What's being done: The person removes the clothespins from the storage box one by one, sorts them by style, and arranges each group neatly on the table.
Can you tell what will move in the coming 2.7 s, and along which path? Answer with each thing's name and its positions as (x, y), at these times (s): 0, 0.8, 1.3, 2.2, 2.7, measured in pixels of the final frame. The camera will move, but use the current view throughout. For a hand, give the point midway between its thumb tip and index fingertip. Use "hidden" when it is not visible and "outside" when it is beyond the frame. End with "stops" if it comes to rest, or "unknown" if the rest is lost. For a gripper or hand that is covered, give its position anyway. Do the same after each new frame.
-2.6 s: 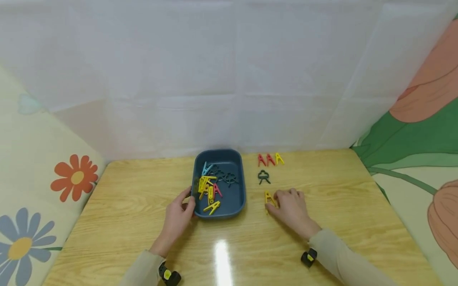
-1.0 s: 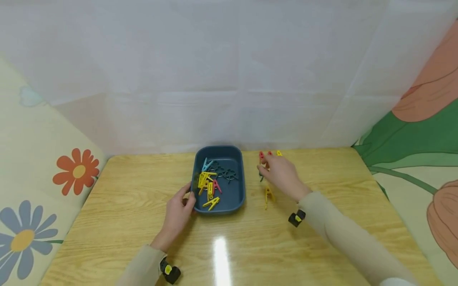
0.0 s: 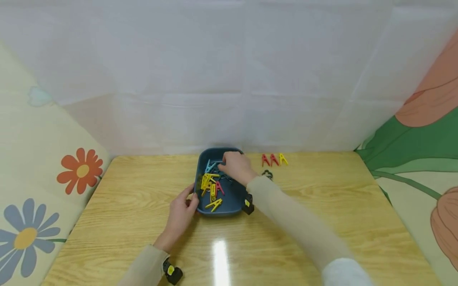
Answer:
small yellow clothespin: (211, 176) (211, 176) (208, 176) (211, 169) (232, 157)
right hand: (206, 165) (198, 176) (199, 176) (203, 172) (220, 161)

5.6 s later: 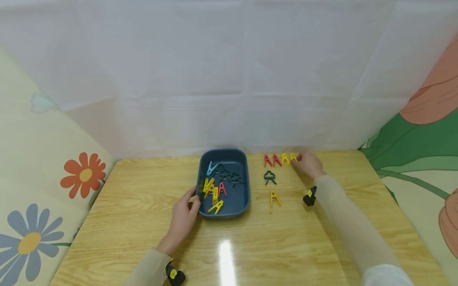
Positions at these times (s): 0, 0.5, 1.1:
right hand: (279, 161) (280, 160) (268, 151)

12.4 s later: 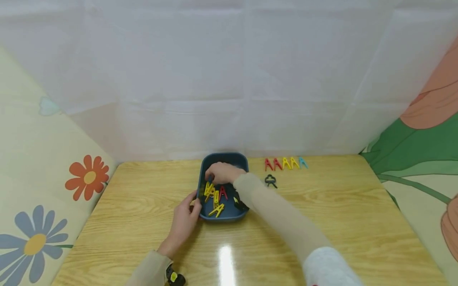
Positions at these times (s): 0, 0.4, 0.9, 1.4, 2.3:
small yellow clothespin: (209, 189) (210, 189) (210, 189) (212, 189) (213, 179)

